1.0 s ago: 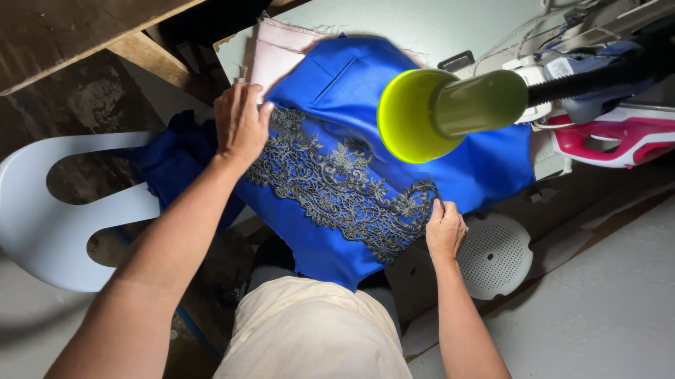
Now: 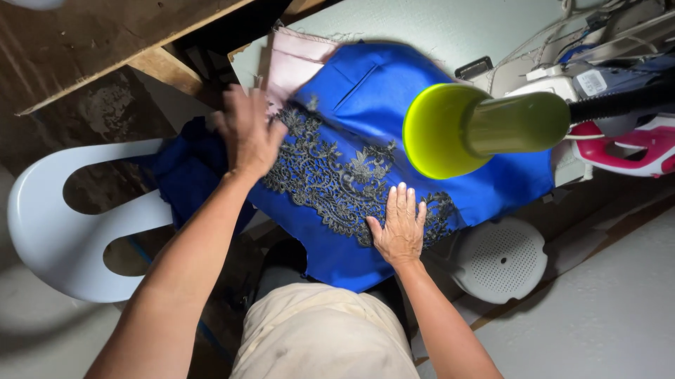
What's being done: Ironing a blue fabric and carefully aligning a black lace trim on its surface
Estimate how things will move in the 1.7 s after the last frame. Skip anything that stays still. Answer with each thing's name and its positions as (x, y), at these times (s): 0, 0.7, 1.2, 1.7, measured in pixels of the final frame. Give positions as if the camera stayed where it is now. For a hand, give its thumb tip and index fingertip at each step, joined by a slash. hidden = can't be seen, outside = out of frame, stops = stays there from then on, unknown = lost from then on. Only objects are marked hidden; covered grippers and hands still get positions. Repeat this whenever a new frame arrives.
blue satin fabric: (390, 163) (390, 163) (397, 170) (468, 268)
black lace trim: (343, 187) (346, 189) (354, 192) (428, 286)
left hand: (285, 126)/(269, 97) (296, 138)/(267, 105) (318, 115)/(307, 108) (428, 254)/(419, 250)
right hand: (368, 217)/(393, 188) (379, 214)/(397, 187) (452, 271)/(460, 260) (450, 309)/(444, 303)

